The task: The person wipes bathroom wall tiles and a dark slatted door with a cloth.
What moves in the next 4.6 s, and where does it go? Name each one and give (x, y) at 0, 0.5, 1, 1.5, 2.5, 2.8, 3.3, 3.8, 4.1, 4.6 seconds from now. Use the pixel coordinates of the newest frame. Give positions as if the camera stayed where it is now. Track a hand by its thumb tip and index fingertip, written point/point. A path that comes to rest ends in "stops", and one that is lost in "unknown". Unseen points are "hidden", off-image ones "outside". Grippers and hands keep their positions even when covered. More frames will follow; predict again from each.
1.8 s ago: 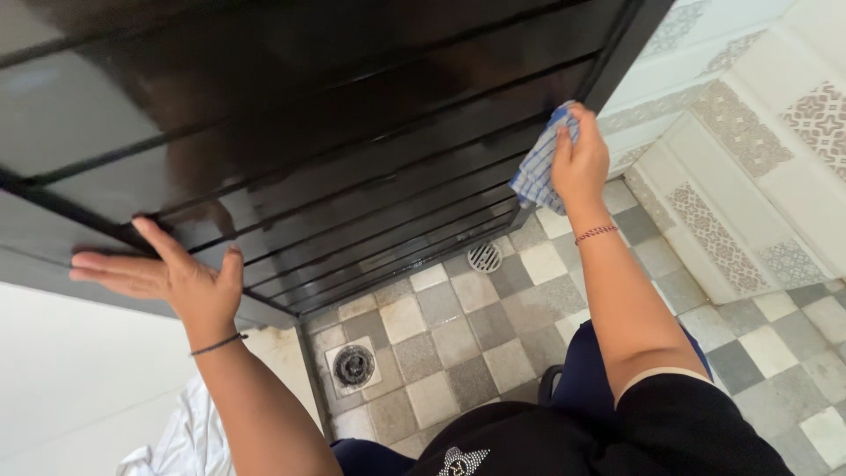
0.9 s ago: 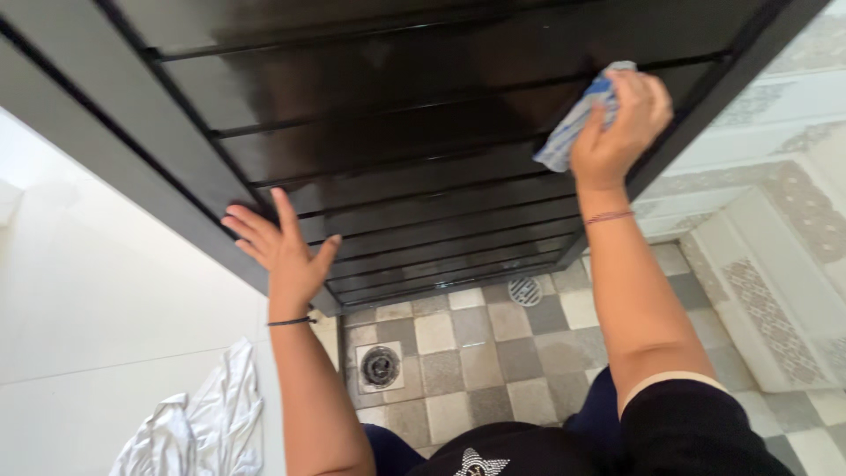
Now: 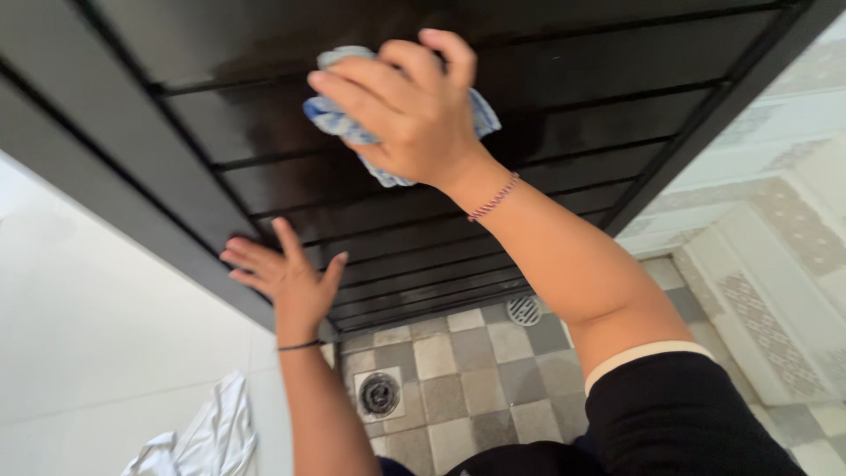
blue and white checked cloth: (377, 126) (639, 71) (573, 133) (254, 206) (371, 224) (390, 230) (610, 209) (570, 203) (535, 215) (534, 232)
left hand: (343, 256)/(273, 218) (342, 252)/(266, 218) (341, 251)/(266, 212) (334, 257)/(253, 228) (344, 263)/(279, 221) (342, 266)/(270, 224) (345, 274)/(289, 225) (347, 286)/(291, 233) (337, 286)/(275, 246) (342, 286)/(275, 246)
right hand: (353, 130)/(324, 85) (661, 36)/(670, 13) (598, 111)/(621, 90) (241, 201)/(205, 185) (335, 229)/(319, 214) (365, 233)/(343, 220) (634, 197)/(654, 189) (586, 189)/(598, 173) (535, 209)/(554, 194) (548, 218)/(559, 204)

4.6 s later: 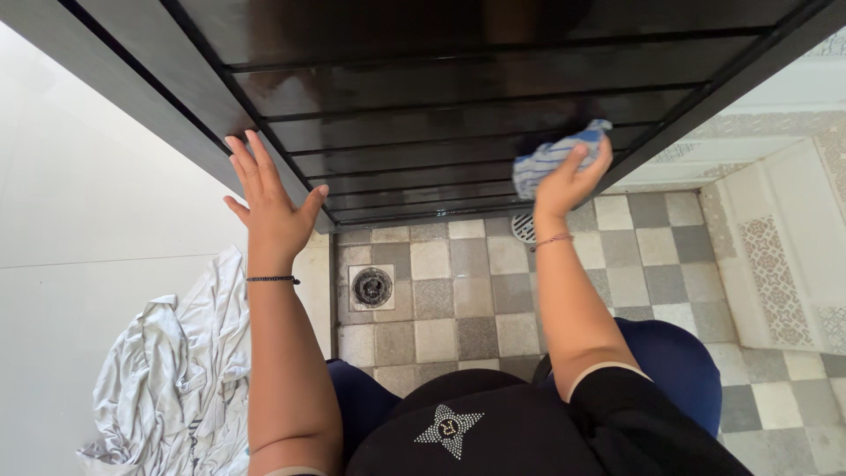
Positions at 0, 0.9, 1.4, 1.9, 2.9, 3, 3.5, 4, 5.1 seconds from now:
blue and white checked cloth: (555, 159) (444, 175) (320, 169) (580, 172) (289, 153) (298, 159) (559, 152) (599, 149) (254, 131)
left hand: (327, 192)/(250, 134) (312, 190)/(257, 128) (323, 191)/(268, 123) (332, 180)/(243, 128) (319, 198)/(259, 132) (321, 202)/(266, 135) (337, 196)/(279, 130) (335, 193)/(272, 127) (338, 199)/(270, 134)
right hand: (575, 145)/(592, 129) (452, 177)/(447, 141) (334, 181)/(315, 152) (605, 163)/(611, 133) (305, 168)/(275, 133) (309, 169)/(274, 130) (573, 144)/(566, 107) (626, 131)/(633, 101) (265, 135)/(219, 90)

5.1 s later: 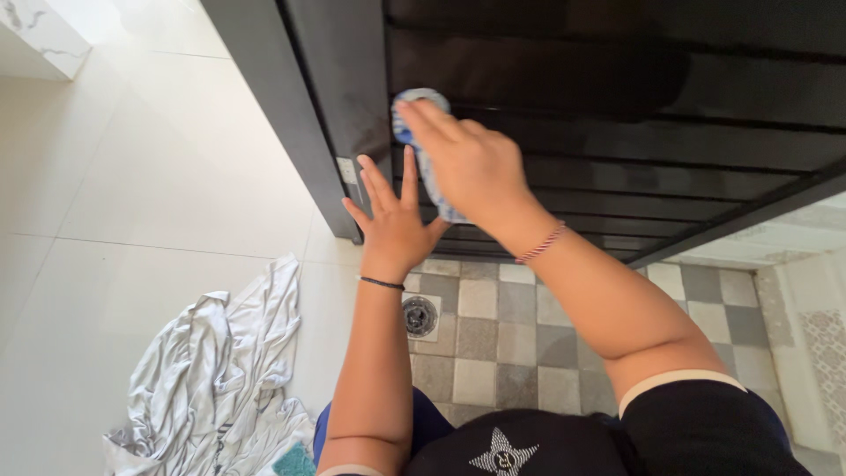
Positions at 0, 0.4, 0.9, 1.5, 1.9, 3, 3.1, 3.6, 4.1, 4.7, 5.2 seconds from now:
blue and white checked cloth: (423, 145) (427, 158) (448, 172) (707, 195) (766, 200) (591, 193) (665, 197) (690, 199) (432, 181) (535, 189) (520, 136)
right hand: (430, 150)/(406, 106) (429, 140)/(407, 100) (452, 143)/(430, 104) (767, 173)/(748, 143) (801, 158)/(781, 145) (644, 165)/(622, 135) (728, 177)/(715, 135) (730, 175)/(744, 138) (433, 154)/(412, 110) (563, 155)/(567, 134) (543, 99)/(553, 58)

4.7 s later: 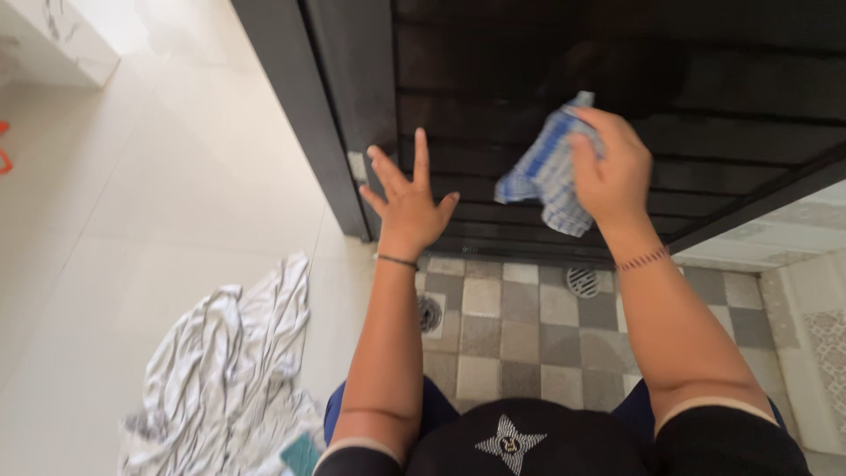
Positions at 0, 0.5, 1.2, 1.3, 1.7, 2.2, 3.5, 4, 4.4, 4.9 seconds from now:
blue and white checked cloth: (550, 168) (537, 114) (519, 127) (589, 129) (771, 164) (548, 127) (387, 53) (771, 70) outside (834, 71)
left hand: (457, 197)/(415, 133) (458, 204)/(413, 140) (459, 201)/(410, 139) (460, 201)/(411, 139) (456, 203)/(410, 141) (459, 204)/(411, 141) (451, 209)/(399, 144) (446, 209)/(390, 148) stops
right hand: (577, 134)/(580, 114) (558, 79)/(568, 39) (544, 86)/(530, 49) (627, 89)/(619, 56) (740, 105)/(753, 79) (573, 93)/(576, 50) outside outside outside outside

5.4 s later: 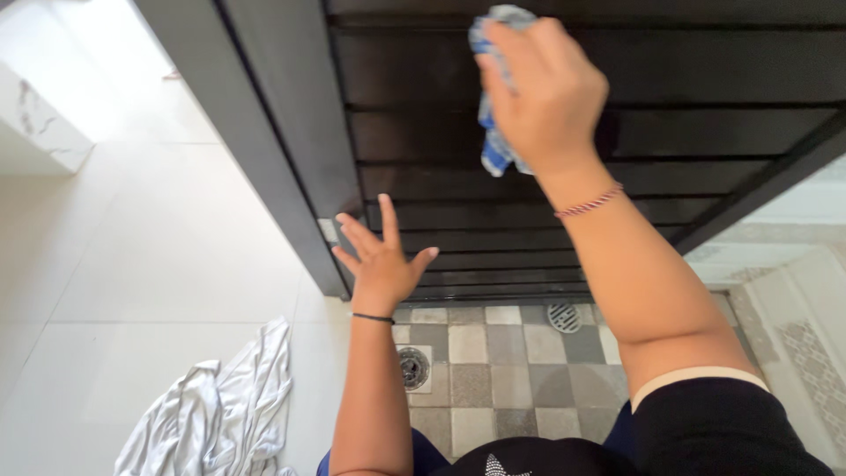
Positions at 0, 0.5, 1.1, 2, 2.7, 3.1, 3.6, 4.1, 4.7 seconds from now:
blue and white checked cloth: (494, 99) (400, 124) (612, 150) (623, 155) (677, 152) (587, 146) (522, 150) (727, 166) (406, 212)
left hand: (436, 251)/(379, 196) (433, 249)/(375, 195) (431, 254)/(369, 198) (431, 251)/(368, 196) (433, 255)/(373, 198) (430, 256)/(368, 201) (430, 254)/(366, 200) (429, 249)/(367, 197) (398, 220)/(390, 175)
right hand: (492, 58)/(497, 30) (357, 123)/(338, 104) (631, 124)/(631, 97) (645, 126)/(654, 107) (702, 120)/(712, 109) (587, 121)/(597, 109) (523, 134)/(519, 109) (786, 125)/(801, 105) (417, 235)/(407, 202)

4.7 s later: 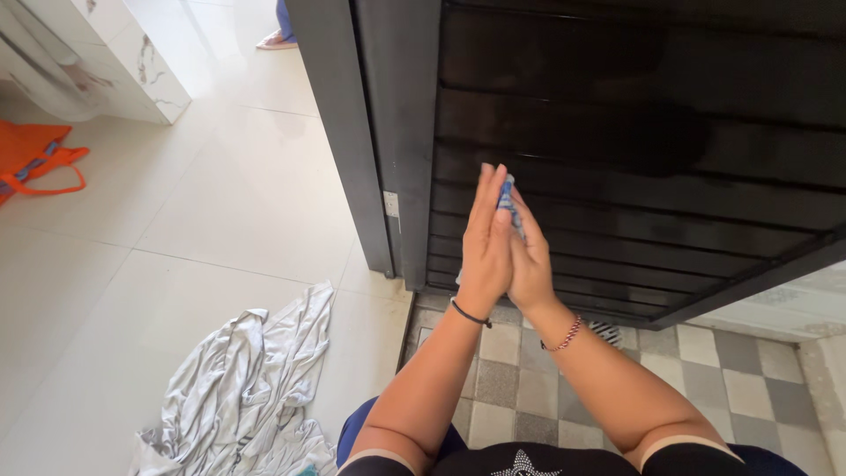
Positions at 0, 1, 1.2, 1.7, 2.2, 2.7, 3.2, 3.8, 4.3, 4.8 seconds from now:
blue and white checked cloth: (508, 201) (564, 159) (705, 191) outside (666, 225) (463, 215) (730, 250) (497, 214) (694, 262) (777, 89)
left hand: (506, 205)/(501, 163) (478, 197)/(427, 157) (469, 194)/(423, 158) (458, 138)/(448, 105) (449, 140)/(451, 105) (436, 151)/(440, 110) (444, 141)/(441, 108) (448, 142)/(439, 108) (449, 145)/(436, 108) (450, 147)/(442, 112)
right hand: (511, 226)/(507, 193) (567, 148)/(558, 119) (743, 173)/(737, 150) outside (691, 211)/(695, 189) (448, 183)/(446, 171) (792, 248)/(792, 211) (481, 217)/(473, 202) (732, 237)/(733, 222) (667, 85)/(677, 52)

